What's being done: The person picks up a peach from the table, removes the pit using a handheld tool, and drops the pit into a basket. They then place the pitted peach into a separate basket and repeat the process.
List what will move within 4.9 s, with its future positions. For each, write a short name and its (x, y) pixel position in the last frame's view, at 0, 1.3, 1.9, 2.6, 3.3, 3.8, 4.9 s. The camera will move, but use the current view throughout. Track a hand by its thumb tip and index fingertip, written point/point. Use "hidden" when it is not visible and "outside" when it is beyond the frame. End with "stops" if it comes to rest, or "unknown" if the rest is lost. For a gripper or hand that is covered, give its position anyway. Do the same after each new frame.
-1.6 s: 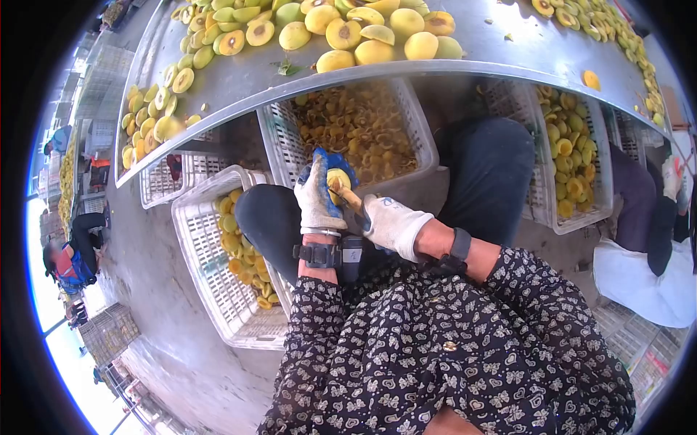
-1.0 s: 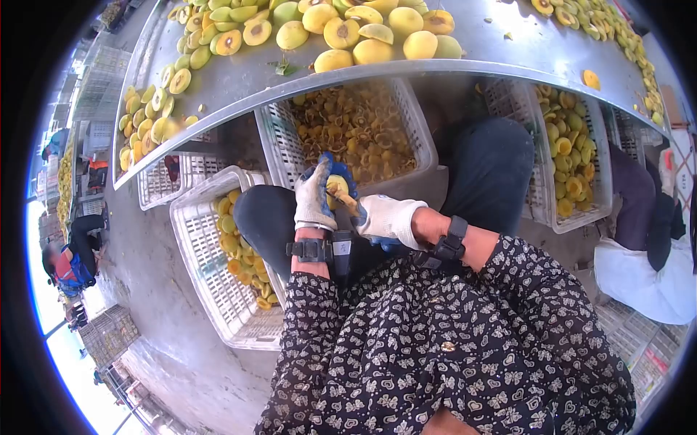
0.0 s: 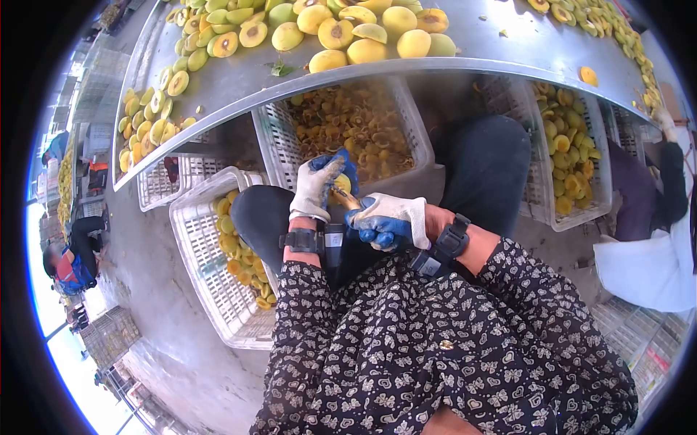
wooden-handled pitting tool: (347, 199) (345, 191) (361, 196) (359, 194) (336, 176) (366, 141) (377, 145)
yellow peach half: (341, 184) (339, 174) (351, 183) (352, 178) (334, 163) (220, 196) hidden
yellow peach half: (328, 62) (328, 62) (328, 62) (328, 62) (328, 62) (328, 62) (258, 62)
left hand: (342, 155)/(345, 160) (333, 147)/(338, 151) (349, 155)/(352, 161) (344, 153)/(349, 154) (314, 136)/(328, 140) (198, 189)/(201, 173) (225, 73)/(254, 48)
right hand: (351, 214)/(351, 222) (352, 206)/(352, 214) (370, 224)/(368, 225) (357, 210)/(362, 218) (349, 189)/(345, 200) (372, 163)/(384, 155) (382, 167)/(391, 168)

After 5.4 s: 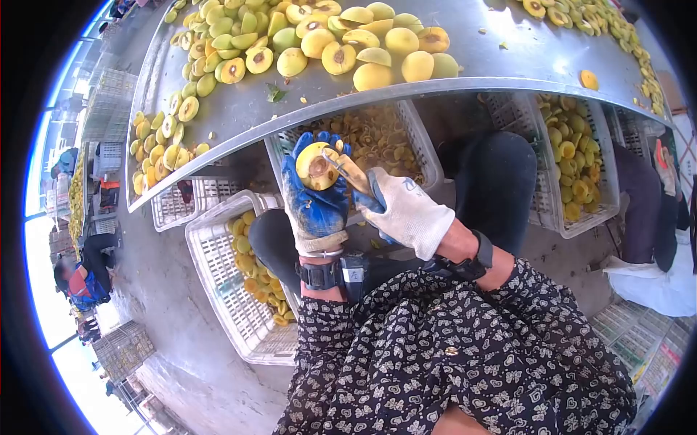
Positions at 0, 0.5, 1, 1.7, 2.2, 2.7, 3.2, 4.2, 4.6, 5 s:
wooden-handled pitting tool: (352, 172) (355, 196) (360, 212) (354, 217) (355, 209) (394, 190) (396, 188) (377, 163) (362, 175) (362, 183)
yellow peach half: (318, 165) (337, 183) (344, 191) (342, 196) (347, 187) hidden hidden hidden hidden hidden
yellow peach half: (339, 59) (339, 59) (339, 59) (339, 59) (339, 59) (339, 59) (334, 83) (325, 151) (327, 166) (343, 178)
left hand: (293, 158)/(311, 136) (303, 169)/(330, 159) (318, 169)/(343, 168) (326, 169)/(347, 177) (328, 161)/(352, 168) (212, 207)/(208, 202) (404, 51)/(419, 36) (293, 142)/(314, 121) (306, 153)/(315, 130) (307, 162)/(332, 142)
right hand: (362, 204)/(375, 192) (363, 229)/(379, 215) (362, 241)/(370, 239) (354, 238)/(359, 243) (374, 220)/(362, 237) (407, 208)/(409, 200) (407, 210)/(399, 187) (389, 199)/(398, 183) (375, 210)/(385, 190) (379, 206)/(381, 184)

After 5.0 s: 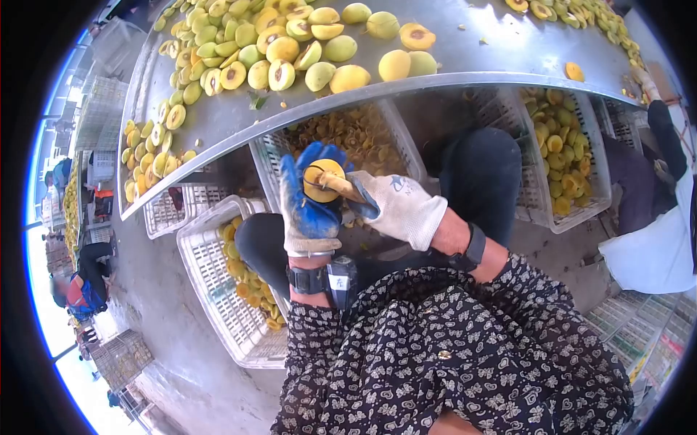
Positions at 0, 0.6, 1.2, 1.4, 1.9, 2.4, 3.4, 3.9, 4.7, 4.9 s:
wooden-handled pitting tool: (340, 185) (352, 189) (349, 205) (351, 210) (343, 211) (346, 216) (346, 214) (342, 207) (378, 192) (375, 191)
yellow peach half: (323, 181) (322, 179) (333, 188) (335, 193) (328, 193) (331, 198) (336, 194) (335, 184) hidden hidden
left hand: (285, 165)/(310, 145) (298, 173)/(308, 153) (303, 166)/(325, 161) (308, 169)/(329, 167) (299, 174)/(322, 171) (303, 176)/(324, 175) (324, 163)/(341, 176) (316, 158)/(335, 167) (304, 94)/(290, 74) (413, 71)/(391, 47)
right hand: (357, 207)/(359, 185) (364, 220)/(374, 202) (366, 235)/(371, 225) (363, 236)/(368, 226) (354, 236)/(359, 227) (360, 237)/(364, 231) (361, 229)/(352, 239) (355, 220)/(351, 235) (394, 207)/(383, 194) (388, 208)/(383, 197)

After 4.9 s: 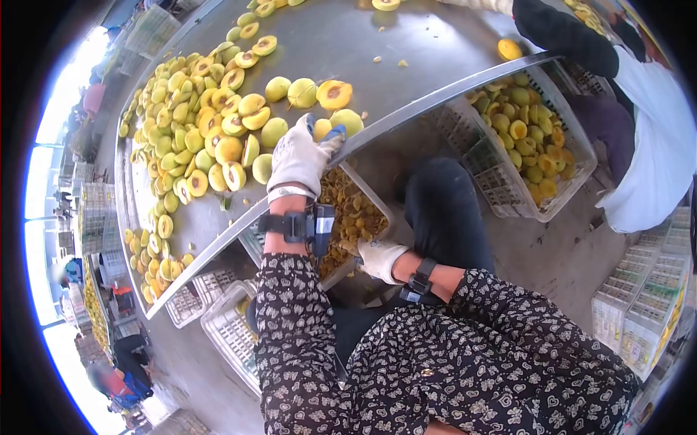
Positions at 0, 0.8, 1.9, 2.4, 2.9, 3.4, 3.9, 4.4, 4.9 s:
wooden-handled pitting tool: (351, 248) (308, 237) (318, 286) (318, 290) (321, 287) (320, 289) (350, 248) (343, 247) (283, 269)
golden peach half: (322, 129) (262, 251) (302, 274) (304, 276) (308, 274) (317, 268) (239, 310) (237, 283) (257, 267)
left hand: (337, 137)/(311, 120) (243, 258)/(250, 239) (277, 254)/(298, 255) (279, 255)/(298, 257) (278, 260)/(295, 257) (302, 245)/(315, 254) (219, 301)/(218, 294) (205, 278)/(223, 261) (221, 258)/(242, 245)
right hand: (366, 260)/(361, 250) (324, 267)/(331, 254) (328, 309)/(336, 305) (332, 311)/(338, 309) (334, 308)/(342, 303) (340, 295)/(337, 305) (364, 257)/(350, 244) (353, 261)/(360, 258) (312, 275)/(312, 264)

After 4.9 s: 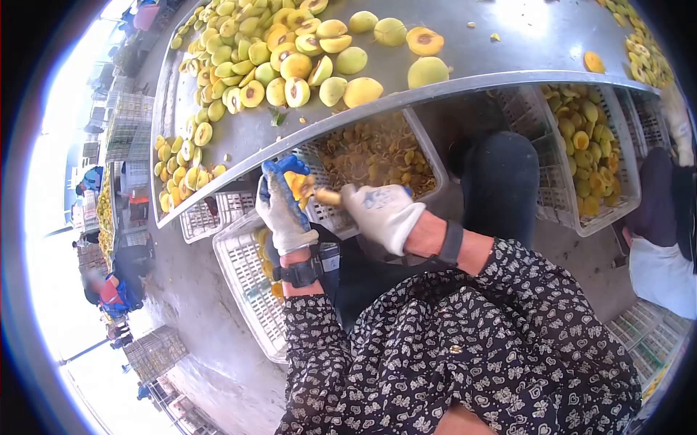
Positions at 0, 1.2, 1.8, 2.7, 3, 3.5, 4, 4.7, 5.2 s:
wooden-handled pitting tool: (327, 197) (399, 182) (372, 181) (363, 230) (366, 223) (357, 213) (365, 185) (393, 191) (393, 184)
orange-yellow peach half: (425, 41) (399, 31) (325, 196) (355, 209) (362, 205) (357, 191) (307, 193) hidden hidden
large green peach half: (428, 73) (428, 73) (428, 73) (428, 73) (428, 73) (428, 73) (428, 73) (434, 66) (315, 102)
left hand: (264, 168)/(289, 162) (407, 33)/(395, 22) (287, 191)/(313, 168) (336, 182)/(359, 194) (352, 179)/(369, 196) (344, 168)/(363, 178) (279, 178)/(298, 168) (450, 72)/(420, 56) (271, 103)/(309, 76)
right hand: (357, 211)/(360, 199) (411, 198)/(414, 196) (378, 208)/(389, 205) (365, 248)/(375, 254) (376, 239)/(379, 247) (374, 222)/(363, 239) (376, 205)/(384, 199) (403, 205)/(407, 205) (398, 201)/(403, 204)

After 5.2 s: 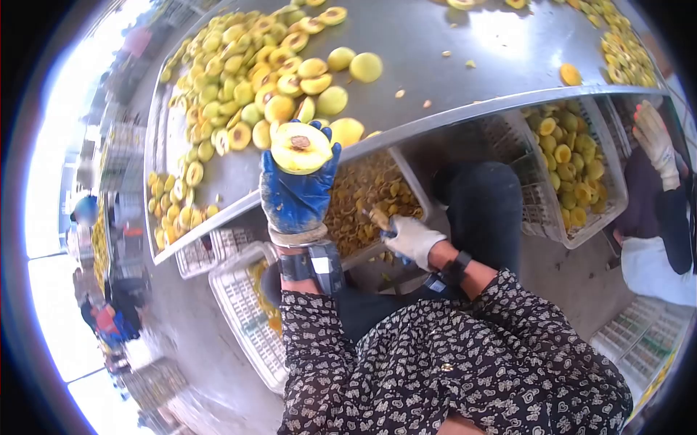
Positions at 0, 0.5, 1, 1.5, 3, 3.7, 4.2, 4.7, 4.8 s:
wooden-handled pitting tool: (380, 220) (391, 209) (385, 215) (384, 217) (355, 192) (344, 245) (355, 260) (352, 265) (351, 259)
large green peach half: (301, 148) (215, 215) (207, 203) stops
small green peach half: (317, 133) (317, 133) (317, 133) (318, 126) (332, 212) (326, 236) (338, 244) (348, 243) (335, 237)
left hand: (259, 152)/(293, 123) (203, 217)/(202, 205) (244, 160)/(228, 151) (326, 132)/(313, 116) (299, 222)/(327, 195) (285, 229)/(317, 206) (303, 212)/(343, 215) (327, 209)/(350, 218) (307, 206)/(332, 208)
right hand: (386, 235)/(391, 238) (390, 234)/(399, 233) (387, 235)/(398, 234) (389, 233)/(397, 236) (344, 210)/(346, 219) (371, 260)/(372, 253) (358, 284)/(365, 288) (367, 274)/(363, 290) (368, 270)/(362, 290)

